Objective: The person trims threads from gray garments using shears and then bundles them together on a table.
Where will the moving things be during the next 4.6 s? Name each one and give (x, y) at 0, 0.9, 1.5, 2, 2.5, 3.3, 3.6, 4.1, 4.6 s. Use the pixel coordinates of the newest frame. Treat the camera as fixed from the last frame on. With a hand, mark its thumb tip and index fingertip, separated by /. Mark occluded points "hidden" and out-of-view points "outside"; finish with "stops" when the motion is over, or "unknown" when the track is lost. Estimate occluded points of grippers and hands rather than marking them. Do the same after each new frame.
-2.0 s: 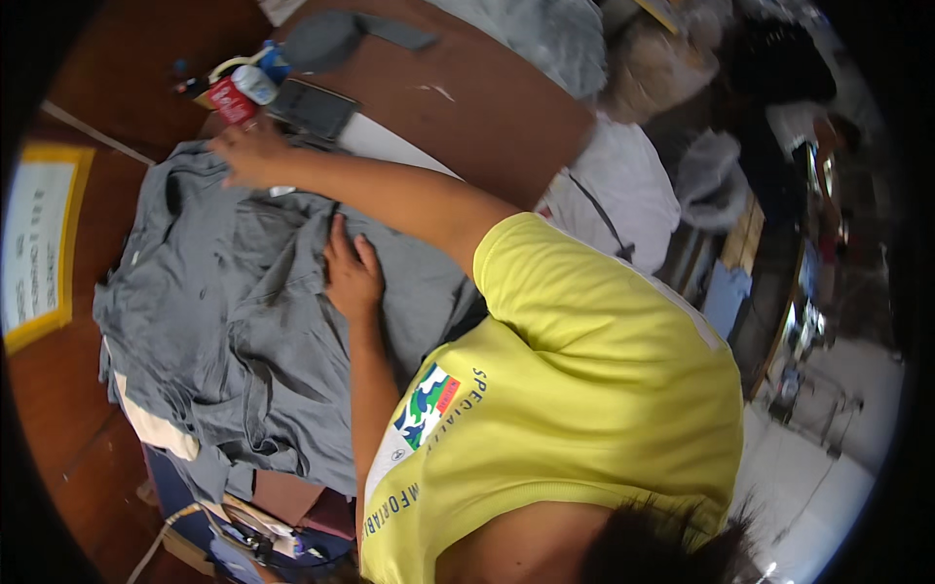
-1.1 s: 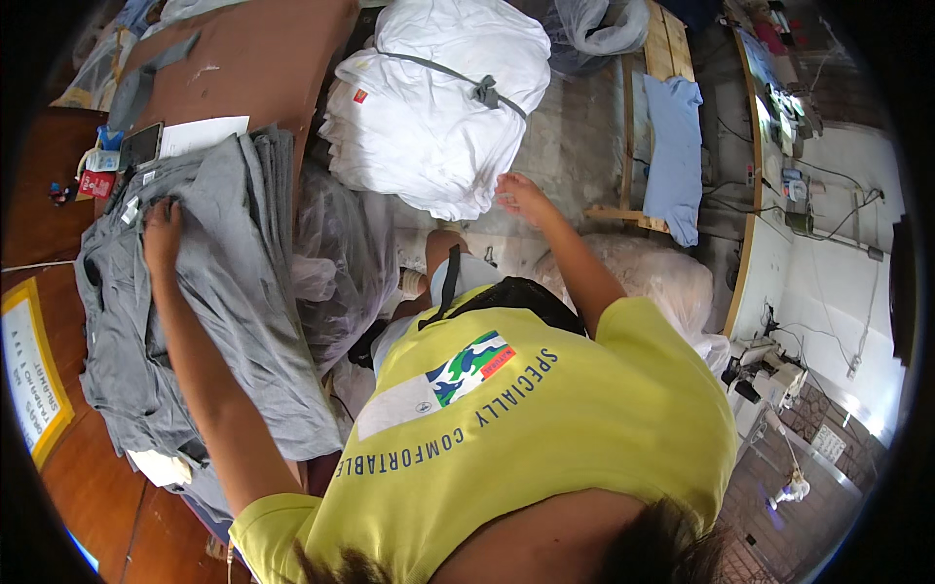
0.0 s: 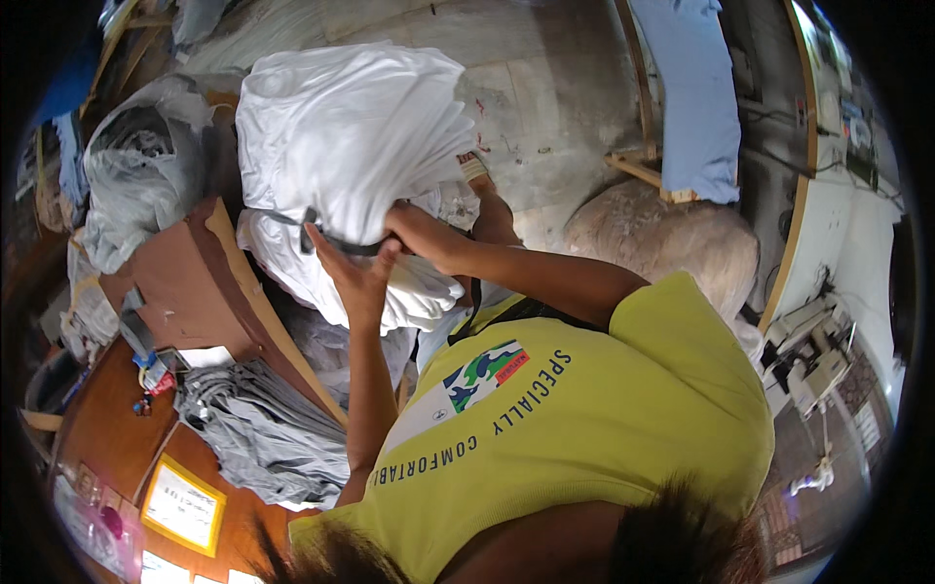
tied bundle of white garments: (355, 175) (321, 200) (104, 397) (188, 314) (194, 325) stops
gray fabric tie strip: hidden hidden hidden (314, 209) (314, 209) (297, 211) (294, 222) (287, 250) (298, 262)
left hand: (397, 243)/(311, 224) (357, 301)/(323, 258) (198, 539)/(138, 563) (197, 228)/(167, 205) (351, 221)/(336, 217) (298, 215)/(280, 209) (294, 204)/(272, 197) (293, 230)/(291, 221) (335, 258)/(329, 252)
right hand: (378, 236)/(378, 229) (407, 159)/(397, 155) (163, 303)/(160, 294) (361, 128)/(359, 131) (364, 197)/(353, 170) (352, 221)/(339, 190) (337, 213)/(341, 199) (337, 232)/(351, 226) (378, 208)/(391, 199)

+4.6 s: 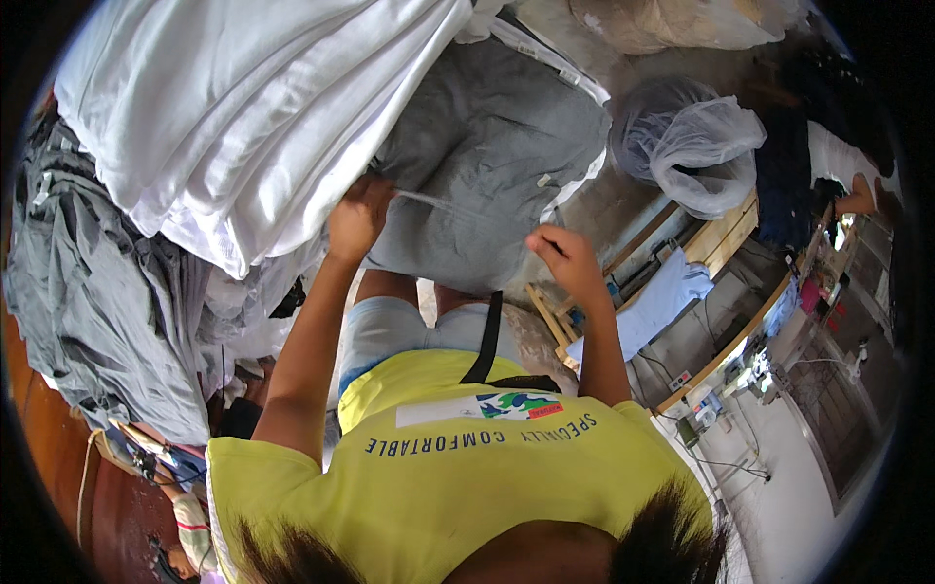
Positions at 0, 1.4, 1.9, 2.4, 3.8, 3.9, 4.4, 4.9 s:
gray fabric tie strip: (453, 209) (380, 250) (379, 227) (373, 228) (368, 206) (365, 204) (365, 200) (367, 193)
left hand: (380, 191)/(385, 181) (425, 266)/(413, 267) (391, 246)/(387, 236) (392, 207)/(392, 201) (383, 191)/(373, 179) (372, 180)/(366, 170) (390, 199)/(382, 195) (383, 187)/(386, 175)
right hand: (527, 244)/(533, 245) (407, 216)/(405, 202) (411, 208)/(408, 196) (409, 212)/(401, 204) (405, 186)/(413, 194) (404, 181)/(406, 174) (385, 162)/(393, 157) (389, 157)/(393, 151)

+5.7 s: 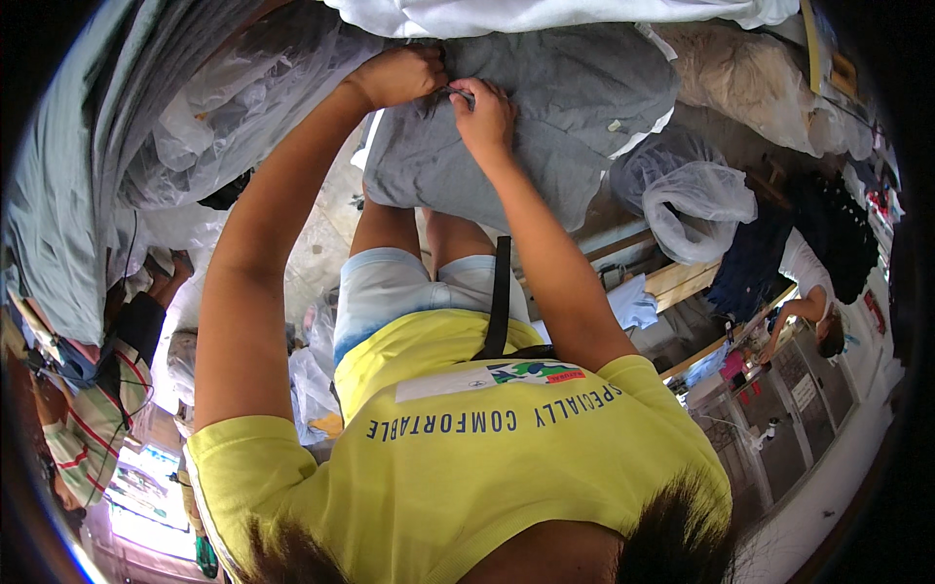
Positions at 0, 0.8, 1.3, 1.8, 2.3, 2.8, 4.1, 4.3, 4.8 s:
gray fabric tie strip: (444, 88) (445, 89) (427, 83) (440, 134) (451, 167) (454, 138) (402, 96) (416, 106) (443, 127)
shears with red and black handles: hidden hidden hidden hidden hidden hidden hidden (406, 268) (436, 236)
left hand: (423, 85)/(424, 80) (421, 88)/(425, 84) (415, 61)/(407, 46) (409, 88)/(389, 84) (426, 152)/(406, 140) unknown
right hand: (454, 97)/(456, 87) (455, 97)/(454, 87) (421, 106)/(436, 100) (437, 153)/(442, 143) (464, 186)/(472, 178) (453, 162)/(456, 141) (412, 118)/(402, 118) (504, 208)/(381, 181) (433, 226)/(443, 206)

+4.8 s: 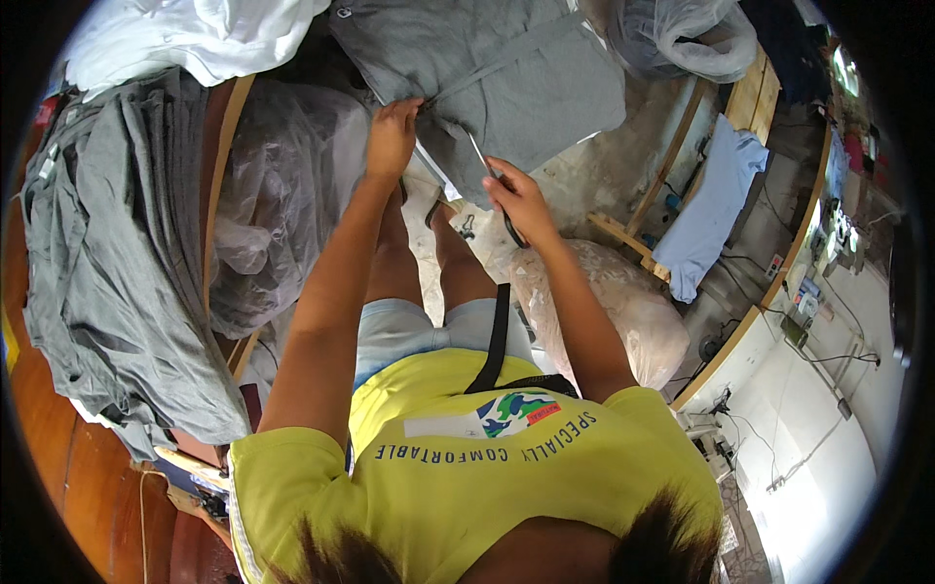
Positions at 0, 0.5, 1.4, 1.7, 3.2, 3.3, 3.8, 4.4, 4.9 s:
shears with red and black handles: (497, 190) (459, 166) (439, 162) (435, 156) (443, 139) (443, 140) (447, 138) (440, 135) (445, 144)
right hand: (485, 182)/(483, 163) (449, 158)/(455, 133) (438, 165)/(441, 141) (427, 160)/(434, 137) (426, 125)/(431, 120) stops

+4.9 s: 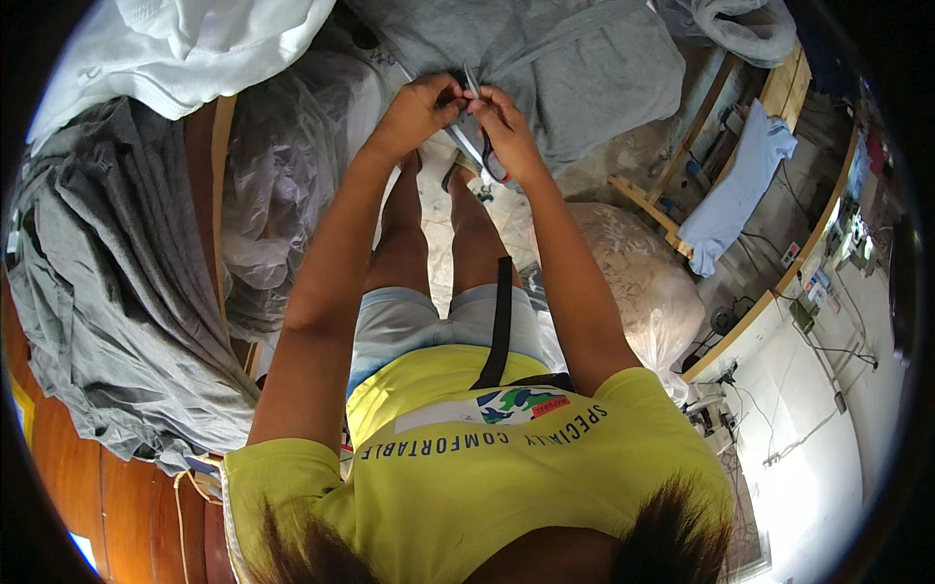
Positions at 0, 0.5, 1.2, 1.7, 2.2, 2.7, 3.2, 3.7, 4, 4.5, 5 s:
shears with red and black handles: (485, 128) (476, 154) (466, 171) (462, 192) (453, 186) (463, 169) (474, 167) (477, 154) stops
left hand: (455, 102)/(456, 93) (447, 101)/(451, 86) (457, 131)/(455, 132) (459, 131)/(459, 114) (449, 116)/(452, 105) (462, 115)/(470, 103) (466, 110)/(475, 104) (461, 94)/(457, 81) (448, 86)/(452, 85) stops
right hand: (467, 111)/(471, 104) (465, 144)/(466, 139) (454, 164)/(455, 159) (449, 160)/(453, 163) (443, 151)/(442, 149) (455, 142)/(454, 140) (465, 138)/(469, 140) (467, 125)/(475, 129) (463, 124)/(466, 125) stops

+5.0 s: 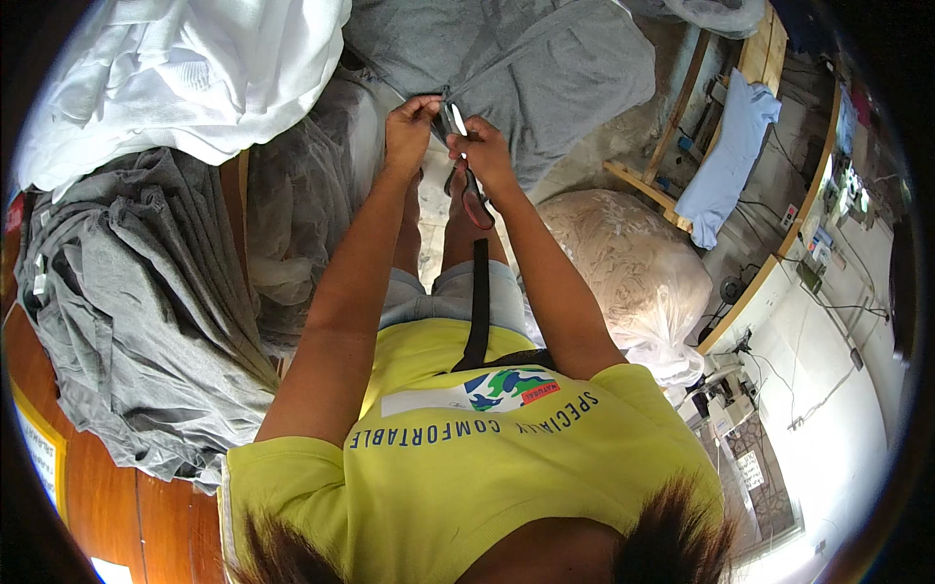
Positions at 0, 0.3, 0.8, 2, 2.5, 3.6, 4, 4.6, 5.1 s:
shears with red and black handles: (466, 164) (465, 164) (469, 165) (465, 164) (456, 144) (463, 150) (467, 147) (481, 141) (470, 150)
right hand: (449, 138)/(454, 140) (448, 138)/(454, 141) (449, 135)/(455, 134) (448, 130)/(452, 133) (446, 126)/(455, 121) (451, 127)/(458, 126) (451, 131)/(457, 129) (457, 128)/(464, 122) (450, 128)/(451, 130)

